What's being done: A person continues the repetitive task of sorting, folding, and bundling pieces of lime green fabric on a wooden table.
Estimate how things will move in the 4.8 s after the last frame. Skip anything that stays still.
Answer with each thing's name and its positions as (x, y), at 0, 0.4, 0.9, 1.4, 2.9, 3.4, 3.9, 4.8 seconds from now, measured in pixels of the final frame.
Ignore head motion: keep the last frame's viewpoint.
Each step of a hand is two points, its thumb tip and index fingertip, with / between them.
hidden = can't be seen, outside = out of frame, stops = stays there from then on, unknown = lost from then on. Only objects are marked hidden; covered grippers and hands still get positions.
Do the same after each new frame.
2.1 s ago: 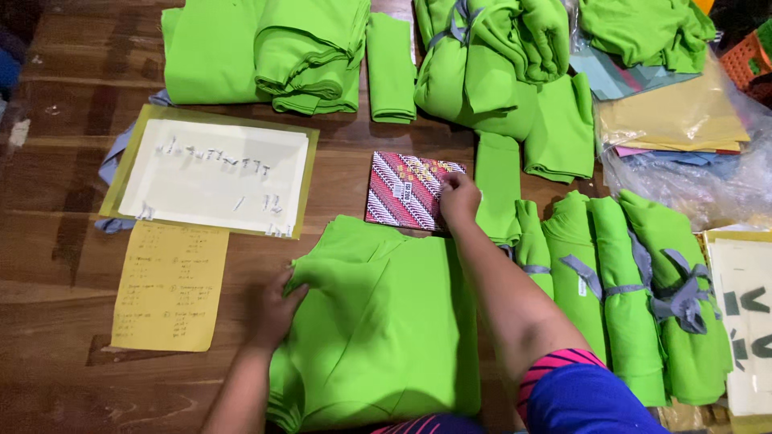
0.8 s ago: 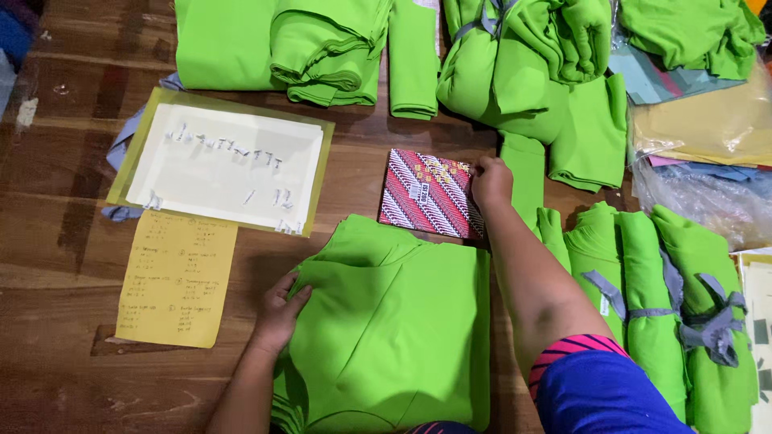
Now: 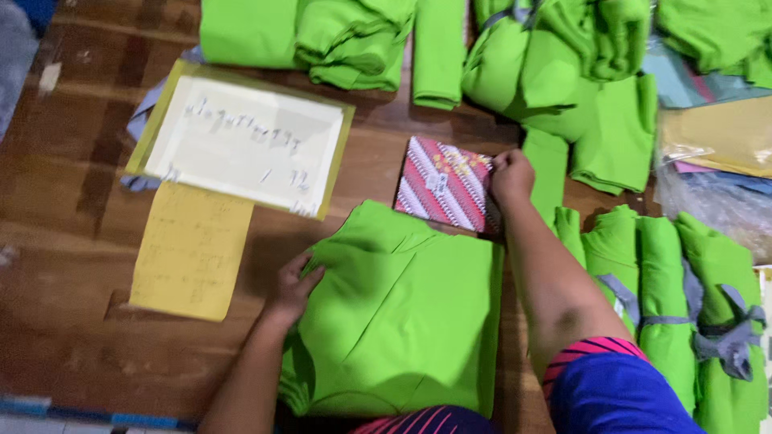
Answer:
stack of lime green fabric pieces: (396, 313) (393, 301) (386, 309) (396, 305) (395, 297) (393, 307) (389, 313) (392, 323)
left hand: (327, 272)/(323, 260) (333, 261)/(326, 250) (328, 309)/(308, 300) (312, 290)/(299, 283) (310, 285)/(306, 284) (328, 295)/(327, 298) (363, 317)/(358, 317) (385, 330)/(380, 328)
right hand: (500, 161)/(497, 165) (390, 329)/(387, 332) (391, 337)/(391, 338) (407, 361)/(395, 357) (346, 317)/(347, 317) (350, 317)/(345, 311) (364, 338)/(379, 315) (393, 347)/(398, 338)

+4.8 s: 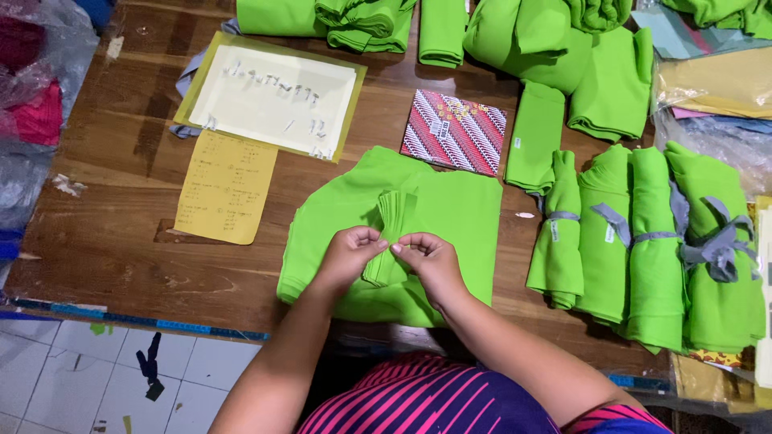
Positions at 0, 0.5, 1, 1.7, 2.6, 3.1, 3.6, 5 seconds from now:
left hand: (388, 248)/(384, 246) (387, 248)/(387, 246) (375, 236)/(372, 235) (326, 231)/(314, 195) (312, 245)/(334, 210) (312, 248)/(330, 217) (313, 242)/(333, 214) (333, 215)/(345, 199)
right hand: (393, 255)/(398, 250) (402, 252)/(402, 249) (402, 243)/(405, 244) (434, 276)/(423, 253) (487, 139)/(485, 132) (488, 118)/(486, 111) (497, 107)/(496, 113) (411, 251)/(408, 256)

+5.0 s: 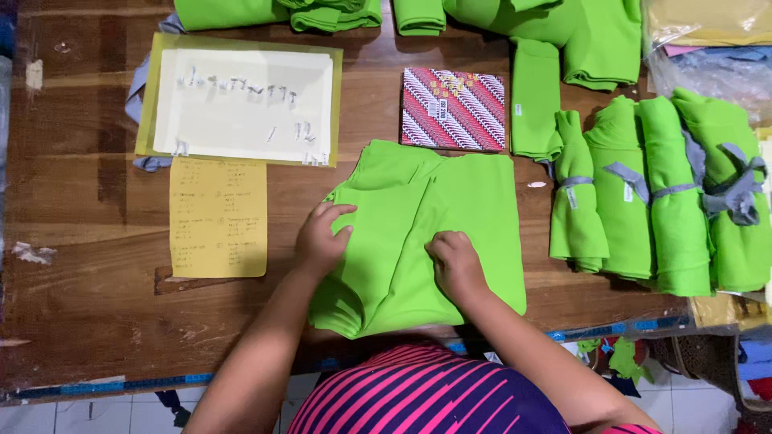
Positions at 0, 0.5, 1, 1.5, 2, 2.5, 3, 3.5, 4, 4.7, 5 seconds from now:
left hand: (346, 233)/(354, 213) (358, 232)/(361, 210) (352, 239)/(346, 217) (355, 237)/(346, 211) (348, 236)/(350, 207) (342, 225)/(333, 216) (380, 238)/(379, 234) (376, 238)/(376, 233) (387, 241)/(371, 229) (333, 223)/(327, 222) (334, 224)/(331, 226)
right hand: (433, 252)/(431, 257) (456, 183)/(450, 179) (462, 96)/(462, 93) (431, 128)/(430, 131) (380, 243)/(378, 245) (387, 216)/(383, 210) (387, 246)/(392, 237) (387, 239)/(390, 235) (387, 241)/(388, 239) (479, 206)/(482, 212) (478, 114)/(477, 104)

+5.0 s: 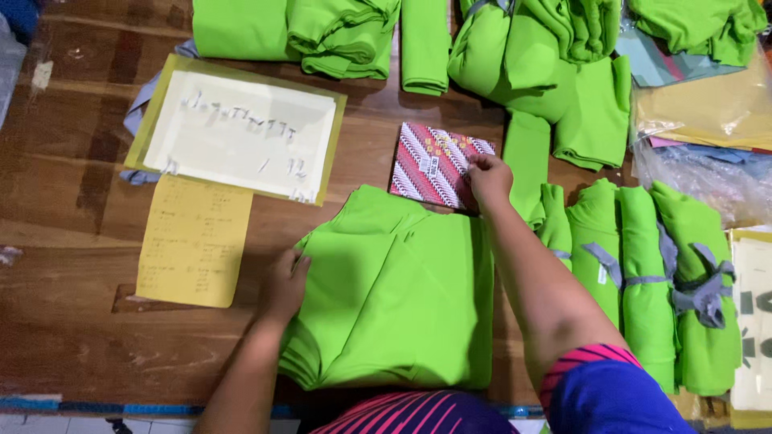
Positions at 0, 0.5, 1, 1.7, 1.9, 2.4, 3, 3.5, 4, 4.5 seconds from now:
small yellow sticker: hidden hidden (460, 140) (427, 215) (417, 238) (388, 303) (388, 303) (388, 303) (388, 303) hidden
right hand: (469, 172)/(469, 163) (463, 149)/(470, 145) (467, 144)/(464, 143) (396, 313)/(391, 313) (401, 317)/(392, 311) (440, 210)/(434, 206) (462, 150)/(459, 143) (451, 143)/(448, 141) (389, 198)/(383, 203) (360, 297)/(357, 299)

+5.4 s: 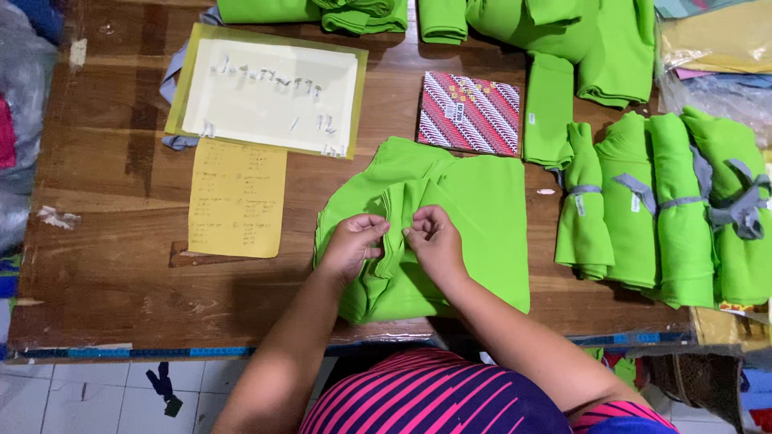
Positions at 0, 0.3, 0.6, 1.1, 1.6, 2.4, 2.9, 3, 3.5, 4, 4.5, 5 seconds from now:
left hand: (389, 227)/(386, 229) (396, 220)/(395, 219) (401, 222)/(403, 222) (410, 233)/(415, 232) (401, 224)/(401, 217) (364, 208)/(361, 202) (353, 213)/(352, 212) (351, 213)/(352, 213) (353, 211)/(350, 209) (349, 208)/(350, 211) (348, 210)/(348, 212) (348, 216)/(348, 215)
right hand: (409, 238)/(417, 223) (408, 230)/(408, 221) (411, 233)/(413, 224) (417, 244)/(422, 233) (426, 230)/(428, 227) (475, 157)/(472, 154) (458, 109)/(460, 105) (456, 109)/(457, 106) (426, 107)/(425, 109) (383, 231)/(384, 234) (454, 114)/(448, 109) (457, 100)/(459, 97)

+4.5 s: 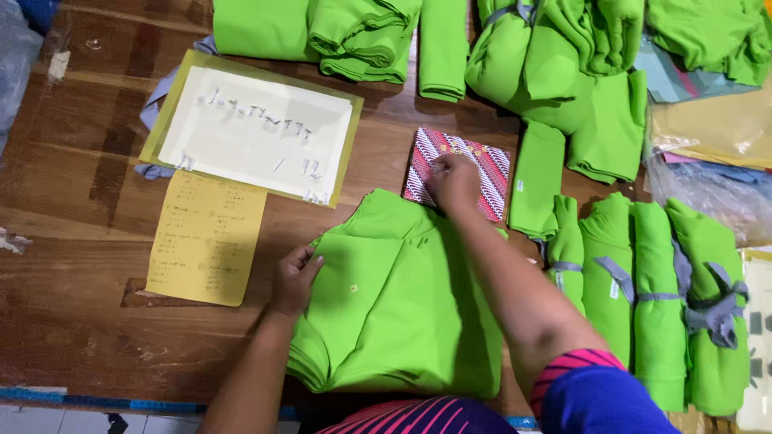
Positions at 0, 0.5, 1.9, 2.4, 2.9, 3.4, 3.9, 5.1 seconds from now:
left hand: (321, 262)/(321, 264) (321, 266)/(321, 264) (312, 258)/(321, 263) (350, 285)/(355, 288) (372, 303)/(371, 301) (373, 304)/(373, 301) (379, 313)/(370, 298) (323, 259)/(316, 256)
right hand: (442, 173)/(436, 168) (446, 157)/(449, 154) (419, 324)/(408, 312) (359, 319)/(365, 296) (381, 316)/(390, 302) (390, 313)/(392, 310) (386, 307)/(386, 304) (480, 238)/(479, 236)

